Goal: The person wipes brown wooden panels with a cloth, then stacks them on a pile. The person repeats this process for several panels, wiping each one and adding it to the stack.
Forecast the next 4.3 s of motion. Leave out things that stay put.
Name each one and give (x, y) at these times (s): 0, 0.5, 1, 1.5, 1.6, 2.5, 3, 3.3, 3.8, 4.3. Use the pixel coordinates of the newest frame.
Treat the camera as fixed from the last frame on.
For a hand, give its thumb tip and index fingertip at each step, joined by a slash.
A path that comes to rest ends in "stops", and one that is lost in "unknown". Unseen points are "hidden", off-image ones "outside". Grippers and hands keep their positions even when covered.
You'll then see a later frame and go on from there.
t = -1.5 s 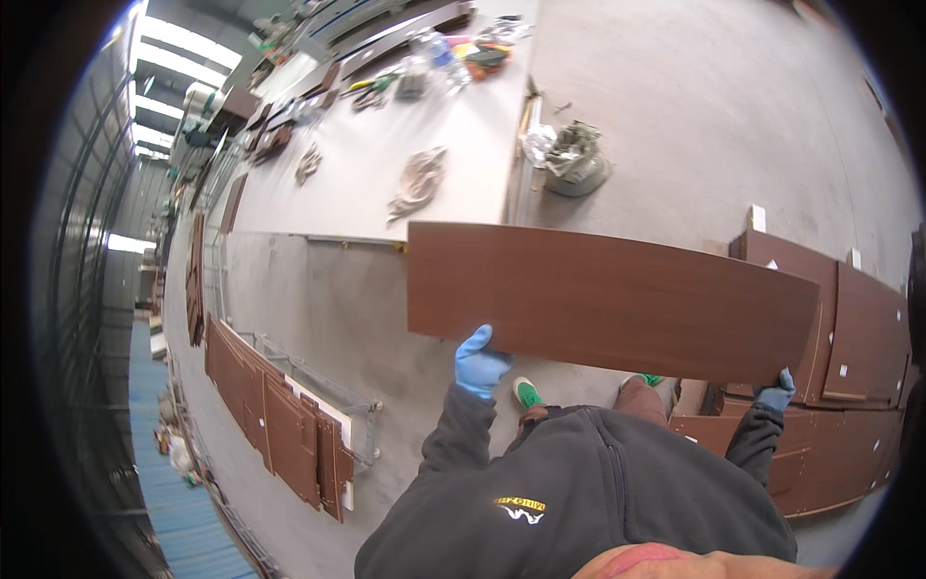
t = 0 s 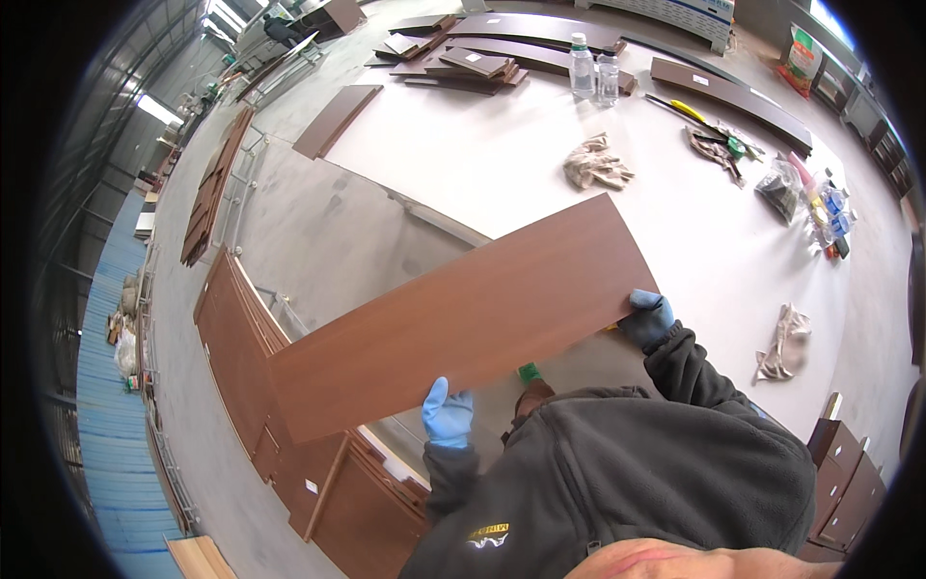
long narrow brown wooden panel: (470, 316) (411, 168) (421, 60) (483, 18) (497, 20) (541, 36) stops
left hand: (440, 382)/(435, 362) (366, 207)/(365, 199) (375, 82)/(376, 79) (457, 24)/(458, 25) (476, 21)/(476, 24) (527, 36)/(529, 38) (481, 33)/(484, 46) (385, 130)/(382, 133) (316, 176)/(321, 193) (314, 157)/(327, 161)
right hand: (636, 298)/(612, 271) (566, 194)/(556, 186) (584, 164)/(609, 156) (547, 148)/(565, 140) (547, 148)/(564, 140) (547, 145)/(562, 137) (550, 144)/(564, 136) (555, 142)/(570, 141) (497, 119)/(506, 103) (372, 91)/(383, 84)

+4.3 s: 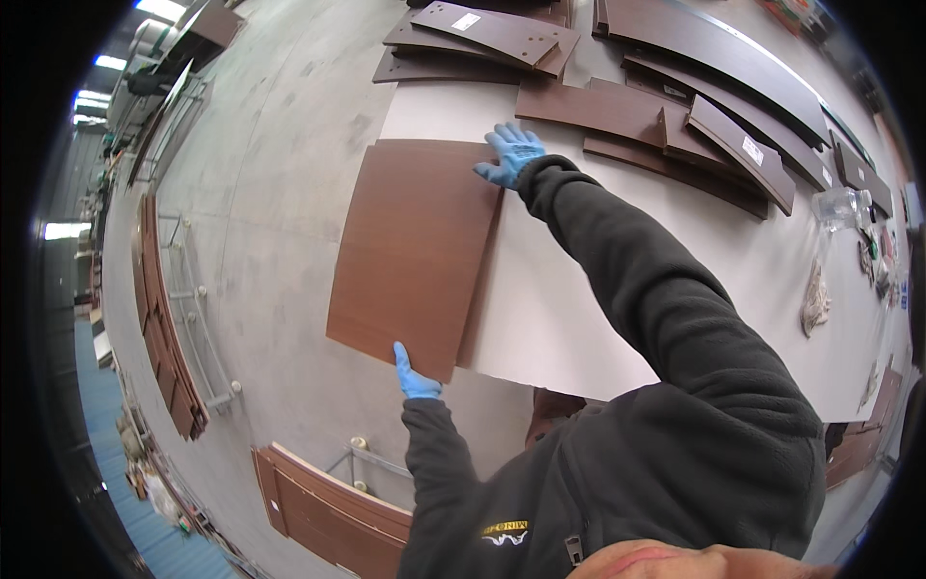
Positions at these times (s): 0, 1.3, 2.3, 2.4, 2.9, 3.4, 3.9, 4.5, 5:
squarish brown wooden panel with drilled holes: (412, 253) (754, 421) (815, 509) (818, 510) (846, 486) (871, 454) (883, 413) (876, 376) (873, 375)
squarish brown wooden panel with drilled holes: (479, 289) (698, 473) (784, 521) (788, 523) (822, 512) (855, 478) (874, 438) (872, 396) (871, 394)
left hand: (397, 344)/(414, 331) (649, 448)/(651, 408) (837, 485)/(832, 479) (839, 487)/(835, 481) (859, 469)/(857, 462) (880, 438)/(877, 432) (888, 403)/(886, 397) (875, 372)/(873, 370) (867, 374)/(863, 370)
right hand: (482, 170)/(493, 143) (759, 454)/(744, 453) (763, 546)/(751, 544) (768, 544)/(757, 543) (809, 520)/(800, 521) (844, 487)/(837, 487) (866, 440)/(859, 442) (868, 395)/(865, 397) (872, 390)/(869, 393)

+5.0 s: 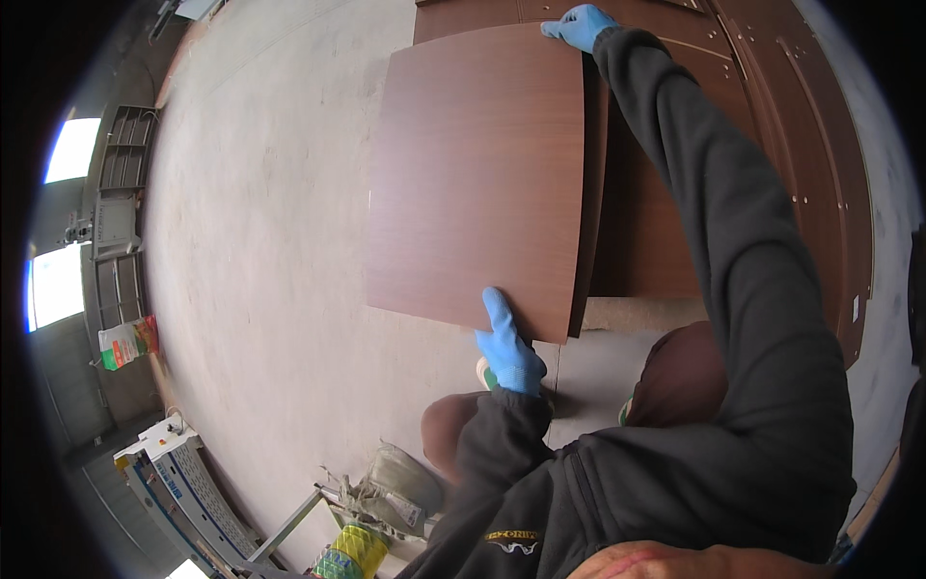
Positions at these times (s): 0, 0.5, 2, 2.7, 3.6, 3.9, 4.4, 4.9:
squarish brown wooden panel with drilled holes: (477, 177) (465, 141) (721, 204) (697, 185) (711, 197) (686, 191) (689, 191) (699, 229)
squarish brown wooden panel with drilled holes: (593, 195) (528, 140) stops
left hand: (488, 293)/(490, 286) (495, 309)/(510, 308) (638, 110)/(646, 108) (635, 129)/(604, 88) (648, 151)/(634, 106) (649, 149)/(639, 108) (652, 151)/(640, 109) (665, 199)/(661, 146)
right hand: (548, 34)/(567, 38) (574, 5)/(587, 0) (788, 315)/(803, 277) (720, 306)/(740, 273) (739, 301)/(768, 285) (753, 321)/(776, 318) (756, 296)/(772, 290) (760, 295)/(778, 285)

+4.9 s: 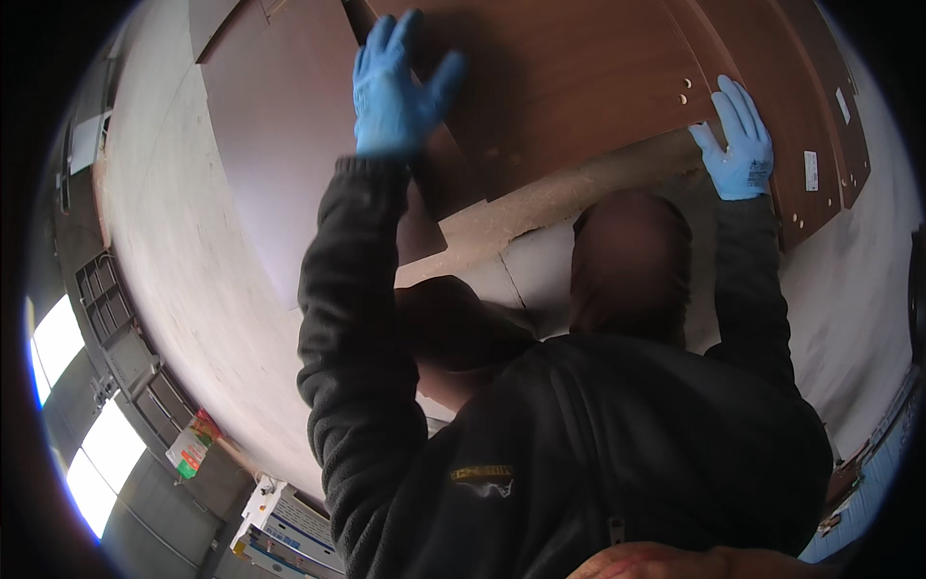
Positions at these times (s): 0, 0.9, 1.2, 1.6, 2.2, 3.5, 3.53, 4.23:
squarish brown wooden panel with drilled holes: (543, 72) (529, 51) (528, 48) (502, 26) stops
squarish brown wooden panel with drilled holes: (289, 145) (289, 145) (289, 145) (289, 145) (327, 146) (81, 297) (83, 316) (274, 177)
left hand: (463, 66)/(419, 17) (489, 199)/(483, 128) (486, 197)/(482, 128) (490, 198)/(479, 131) (278, 261)/(293, 272) (109, 360)/(115, 364) (111, 390)/(118, 376) (299, 274)/(302, 253)
right hand: (695, 118)/(715, 96) (700, 120)/(717, 93) (722, 124)/(722, 94) (688, 109)/(683, 79) (467, 255)/(484, 248) (336, 279)/(325, 272) (332, 274)/(321, 265) (347, 104)/(372, 112)

